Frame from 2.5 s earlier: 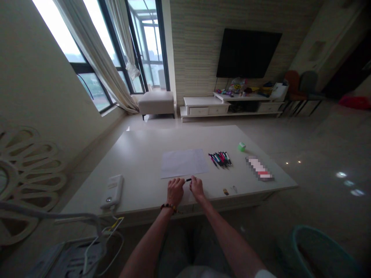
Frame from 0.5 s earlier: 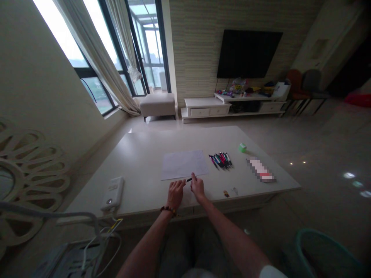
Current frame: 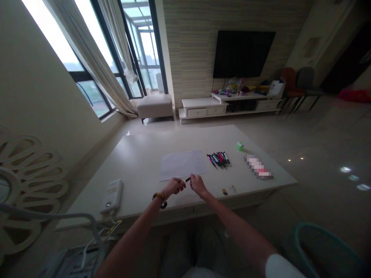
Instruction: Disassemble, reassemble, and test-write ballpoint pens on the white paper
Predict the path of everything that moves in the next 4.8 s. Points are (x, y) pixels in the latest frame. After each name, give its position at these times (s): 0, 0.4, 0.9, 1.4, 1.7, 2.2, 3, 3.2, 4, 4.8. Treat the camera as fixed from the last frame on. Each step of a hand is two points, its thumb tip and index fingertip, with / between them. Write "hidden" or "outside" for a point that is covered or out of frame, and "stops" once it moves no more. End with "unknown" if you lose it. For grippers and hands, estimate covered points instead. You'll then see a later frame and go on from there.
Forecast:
right hand: (191, 174)/(190, 184) (191, 180)/(190, 187) (190, 179)/(192, 188) (189, 179)/(192, 189) (190, 177)/(190, 187) (188, 177)/(188, 181) (190, 177)/(189, 183) (189, 176)/(188, 183) (186, 181)/(188, 185) (187, 182)/(188, 185)

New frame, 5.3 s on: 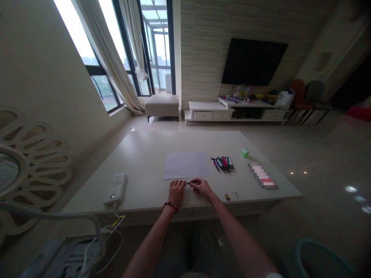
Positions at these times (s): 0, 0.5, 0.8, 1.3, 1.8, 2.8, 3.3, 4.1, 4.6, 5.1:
black pen grip section: (190, 183) (191, 183) (190, 183) (192, 178) (201, 175) (196, 176) stops
thin pen ink refill: hidden hidden hidden hidden (189, 179) (193, 185) (192, 184) (198, 182) stops
left hand: (185, 186)/(187, 185) (185, 186)/(187, 185) (185, 186)/(187, 185) (184, 186)/(187, 180) (183, 186)/(185, 184) (187, 189)/(189, 188) (185, 188)/(187, 187) (188, 188)/(188, 186) (178, 187)/(179, 182) (148, 192)/(149, 185)
right hand: (191, 181)/(191, 185) (192, 181)/(191, 184) (192, 182)/(192, 182) (193, 177)/(195, 174) (204, 173)/(204, 171) (195, 186)/(194, 184) (199, 181)/(199, 181) (203, 184)/(202, 183) (225, 187)/(224, 184) (238, 191)/(236, 183)

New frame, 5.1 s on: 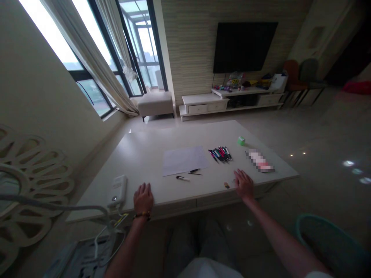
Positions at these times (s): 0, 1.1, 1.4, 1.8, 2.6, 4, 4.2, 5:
left hand: (149, 190)/(150, 184) (177, 179)/(181, 175) (178, 180)/(183, 175) (178, 180)/(183, 175) (188, 179)/(189, 180) stops
right hand: (237, 178)/(234, 171) (199, 173)/(199, 174) (198, 174)/(198, 175) (198, 174)/(198, 175) (192, 178)/(193, 178) (196, 173)/(194, 173) (195, 174)/(193, 174) (192, 177)/(190, 175)

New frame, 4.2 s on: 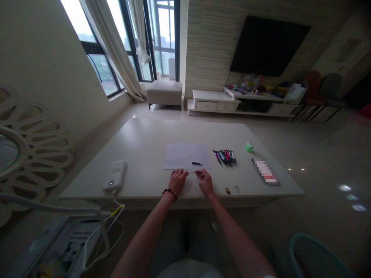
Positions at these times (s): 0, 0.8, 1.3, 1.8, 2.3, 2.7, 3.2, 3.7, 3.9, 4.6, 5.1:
black pen grip section: (197, 164) (197, 164) (195, 164) (198, 170) (192, 172) (190, 174) stops
right hand: (198, 173)/(195, 173) (194, 175)/(192, 173) (200, 165)/(199, 162) (203, 172)/(202, 171) (198, 173)/(196, 172) (194, 172)/(194, 177) (194, 171)/(195, 179) (194, 172)/(195, 180) (194, 173)/(196, 180) stops

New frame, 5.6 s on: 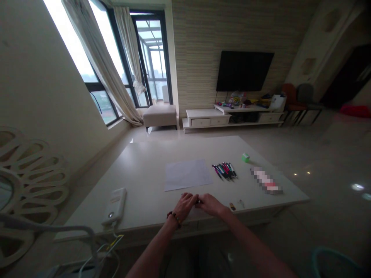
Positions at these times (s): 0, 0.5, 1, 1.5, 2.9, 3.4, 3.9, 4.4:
black and white ballpoint pen: (196, 200) (225, 185) (214, 171) (201, 165) (200, 168) (200, 176) (213, 171) (214, 173)
black pen grip section: (207, 194) (222, 192) (210, 175) (195, 166) (199, 173) (205, 175) (211, 177) (216, 178)
left hand: (197, 203)/(201, 197) (179, 200)/(180, 191) (173, 201)/(176, 193) (172, 201)/(175, 191) (172, 201)/(175, 191) (172, 199)/(175, 191) (180, 190)/(180, 182) (178, 189)/(178, 179)

